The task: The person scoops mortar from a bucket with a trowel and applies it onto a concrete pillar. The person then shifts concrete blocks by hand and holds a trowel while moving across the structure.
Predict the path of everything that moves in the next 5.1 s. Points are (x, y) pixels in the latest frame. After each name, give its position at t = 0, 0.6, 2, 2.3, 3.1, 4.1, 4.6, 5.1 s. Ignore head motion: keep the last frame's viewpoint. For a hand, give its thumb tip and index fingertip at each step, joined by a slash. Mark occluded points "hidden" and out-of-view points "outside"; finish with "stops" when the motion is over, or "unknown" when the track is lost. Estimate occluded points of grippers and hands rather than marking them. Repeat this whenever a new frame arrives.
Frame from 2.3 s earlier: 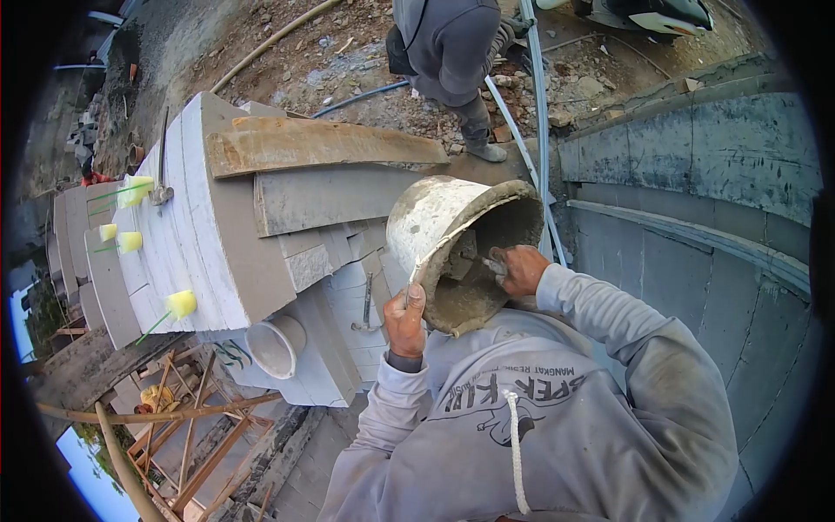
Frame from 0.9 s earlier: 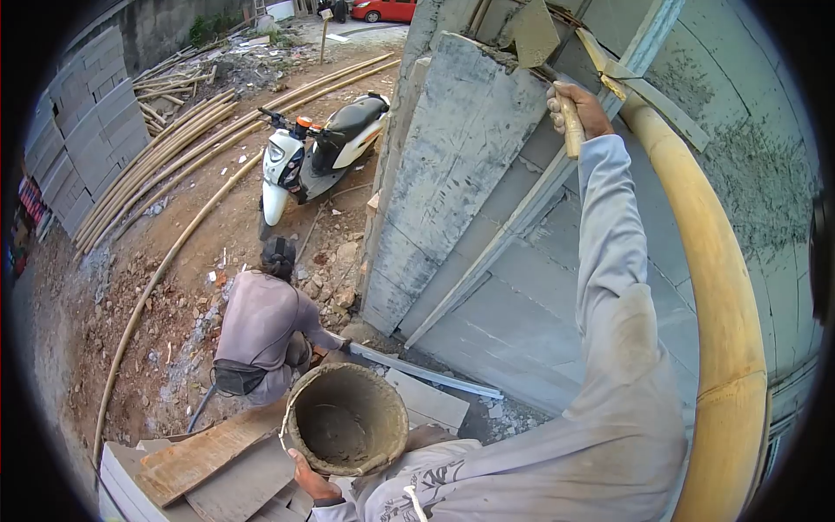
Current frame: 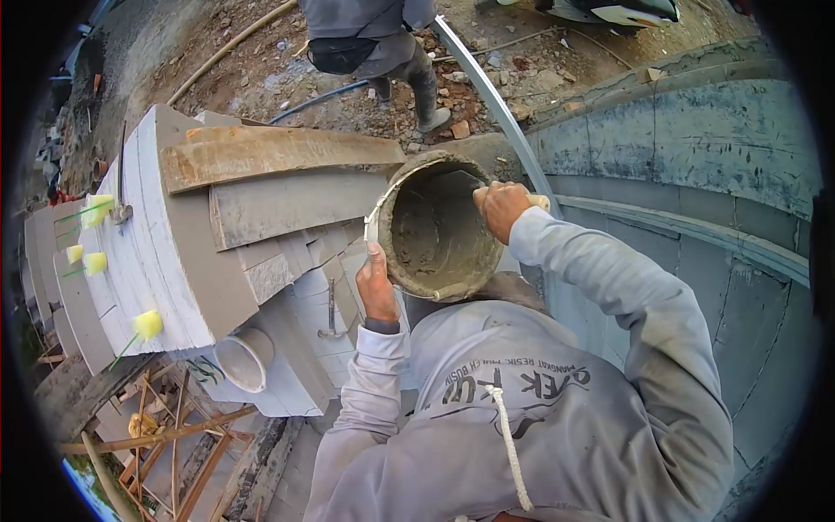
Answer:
mortar-coated white bucket: (438, 228) (418, 236) (424, 258) (420, 245) (428, 246) (396, 216) (427, 230) (451, 207)
wooden-handled trowel: (480, 193) (434, 256) (437, 262) (445, 251) (468, 226) (421, 249) (746, 167) hidden
left hand: (370, 246)/(394, 258) (349, 269)/(372, 280) (362, 279)/(382, 276) (365, 269)/(386, 274) (385, 258)/(404, 261) (301, 268)/(323, 244) (342, 244)/(356, 229) (366, 199)/(383, 194)
right hand: (491, 208)/(491, 200) (443, 277)/(448, 275) (466, 278)/(466, 270) (461, 264)/(465, 256) (481, 238)/(486, 235) (468, 279)/(457, 256) (761, 250)/(762, 222) unknown

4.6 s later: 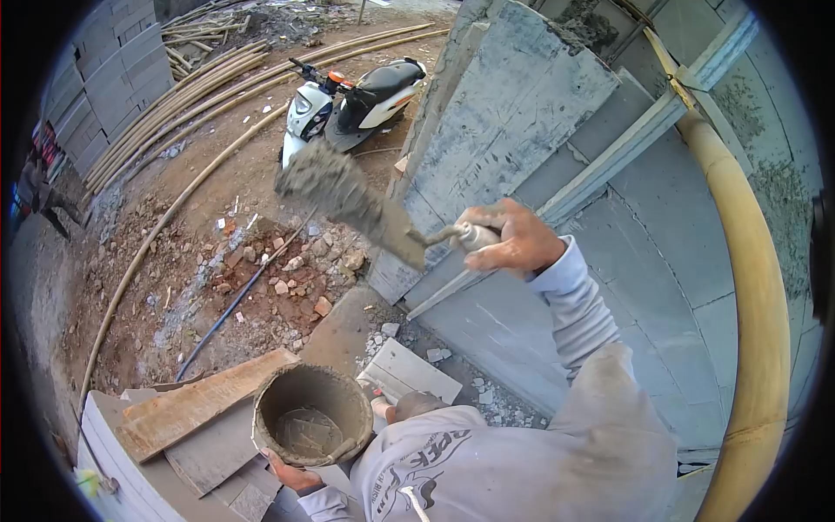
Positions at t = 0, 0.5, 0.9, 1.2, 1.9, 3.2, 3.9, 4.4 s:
mortar-coated white bucket: (313, 415) (309, 395) (313, 391) (320, 392) (293, 410) (321, 389) (342, 368) (277, 284)
wooden-handled trowel: (407, 235) (601, 72) (610, 29) (618, 13) (605, 31) (269, 418) (290, 375) (198, 313)
left hand: (266, 454)/(270, 440) (255, 420)/(266, 410) (258, 408)/(266, 400) (258, 411)/(269, 406) (232, 438)/(241, 432) (262, 456)/(270, 448) (206, 480)/(197, 481) (176, 510)/(162, 514)
right hand: (470, 265)/(463, 242) (607, 89)/(602, 97) (624, 60)/(637, 51) (632, 34)/(634, 35) (627, 57)/(630, 53) (300, 454)/(290, 445) (299, 397)/(296, 394) (204, 323)/(206, 322)

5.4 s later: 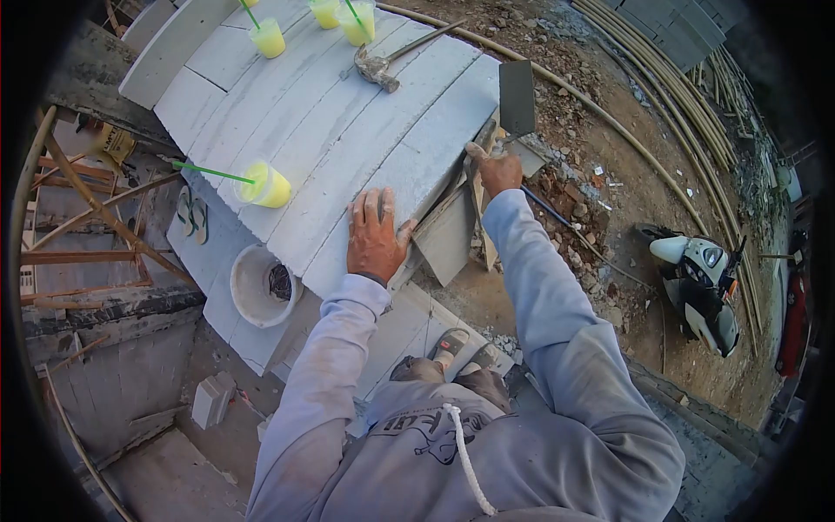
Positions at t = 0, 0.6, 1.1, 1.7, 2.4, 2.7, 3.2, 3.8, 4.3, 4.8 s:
mortar-coated white bucket: (528, 154) (539, 176) (539, 176) (539, 176) (539, 176) (539, 176) (539, 176) (539, 176) (539, 176) hidden
wooden-handled trowel: (511, 124) (522, 283) (538, 364) (456, 116) (443, 113) stops
pair of wooden boards, brown and grey: (463, 224) (463, 224) (463, 224) (463, 224) (463, 224) (463, 224) (463, 224) (463, 224) (479, 195) (529, 218)
left hand: (411, 222)/(389, 190) (412, 223)/(392, 195) (413, 222)/(393, 193) (409, 224)/(380, 194) (391, 226)/(378, 200) (392, 225)/(379, 198) (398, 224)/(392, 205) (391, 225)/(388, 208) (394, 223)/(390, 208) (401, 222)/(395, 207)
right hand: (468, 151)/(498, 151) (508, 310)/(511, 317) (532, 387)/(536, 389) (431, 122)/(434, 137) (382, 310)/(394, 302) (367, 311)/(370, 306) (350, 328)/(351, 320) (454, 246)/(467, 242) (459, 184)/(492, 184) (521, 247)/(547, 237)

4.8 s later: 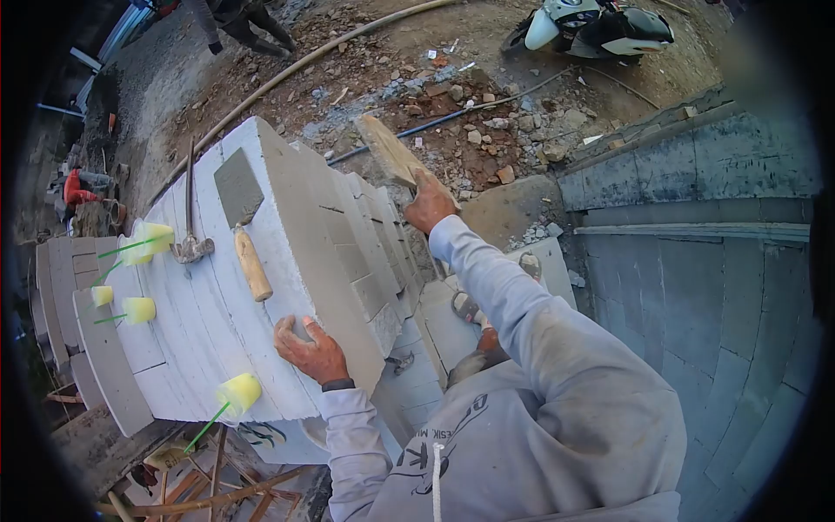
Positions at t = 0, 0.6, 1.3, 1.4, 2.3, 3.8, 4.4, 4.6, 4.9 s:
wooden-handled trowel: (243, 219) (243, 219) (243, 219) (243, 219) (243, 219) (239, 222) (270, 198) (398, 143) (554, 172)
pair of wooden boards, brown and grey: (404, 167) (441, 173) (503, 191) (503, 183) (438, 45) (321, 132) stops
left hand: (307, 320)/(291, 317) (306, 320)/(290, 318) (305, 321)/(289, 318) (307, 326)/(292, 324) (302, 318)/(285, 313) (299, 323)/(279, 322) (299, 326)/(281, 328) (297, 328)/(281, 331) (300, 318)/(285, 318)
right hand: (411, 204)/(418, 170) (454, 178)/(453, 155) (523, 189)/(526, 173) (524, 183)/(528, 168) (426, 35)/(428, 23) (231, 244)/(228, 228) (285, 239)/(280, 231) (414, 197)/(400, 168) (557, 192)/(562, 190)

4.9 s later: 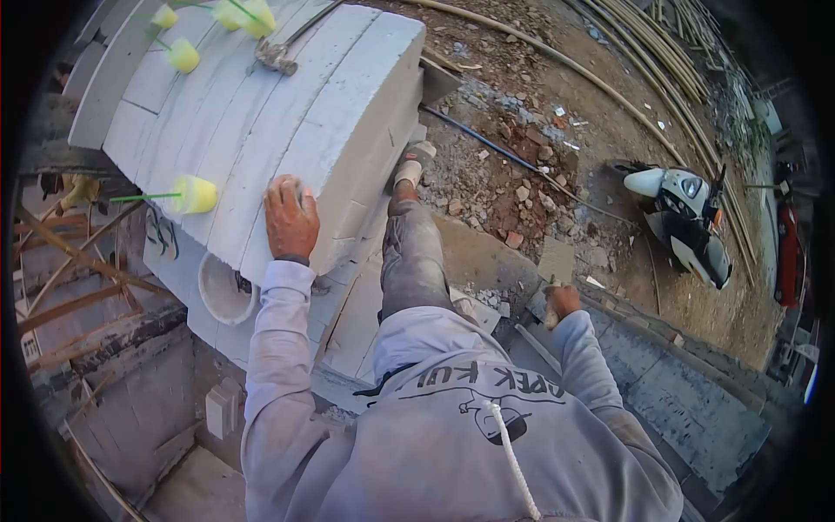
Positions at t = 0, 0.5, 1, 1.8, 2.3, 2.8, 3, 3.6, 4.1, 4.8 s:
wooden-handled trowel: (555, 278) (523, 356) (527, 389) (526, 370) (546, 345) (524, 273) (523, 253) (526, 272) (518, 244) (533, 279)
left hand: (305, 192)/(296, 181) (352, 170)/(330, 161) (440, 310)/(437, 291) (434, 332)/(430, 331) (439, 297)/(429, 294) (368, 275)/(362, 274) (382, 276)/(378, 276) (421, 281)/(416, 279) (413, 287)/(414, 290) (464, 288)/(461, 290)
right hand: (544, 292)/(548, 294) (524, 386)/(523, 383) (519, 401)/(520, 404) (521, 382)/(523, 386) (541, 360)/(542, 362) (529, 310)/(530, 305) (525, 293)/(531, 288) (540, 315)/(538, 309) (531, 283)/(533, 277) (541, 308)/(537, 305)

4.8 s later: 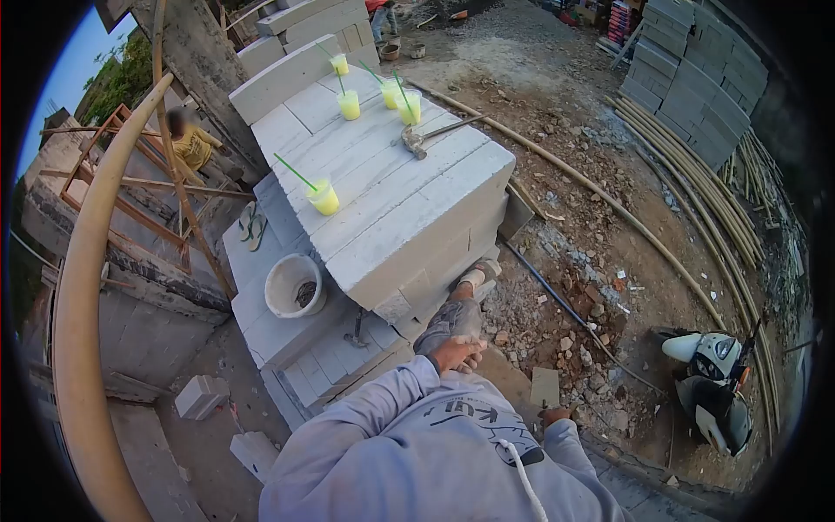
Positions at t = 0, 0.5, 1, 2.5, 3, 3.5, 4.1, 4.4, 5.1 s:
wooden-handled trowel: (545, 397) (542, 413) (537, 418) (541, 411) (538, 399) (533, 380) (534, 370) stops
left hand: (483, 344)/(480, 349) (489, 346)/(484, 352) (489, 344)/(485, 350) (485, 343)/(480, 349) (478, 338)/(474, 346) (471, 330)/(471, 337) stops
right hand: (544, 420)/(541, 417) (534, 434)/(534, 431) (527, 440)/(531, 438) (535, 434)/(537, 433) (536, 424)/(535, 420) (536, 405)/(533, 402) (540, 396)/(539, 393) (539, 400)/(537, 396) (539, 394)/(546, 390)

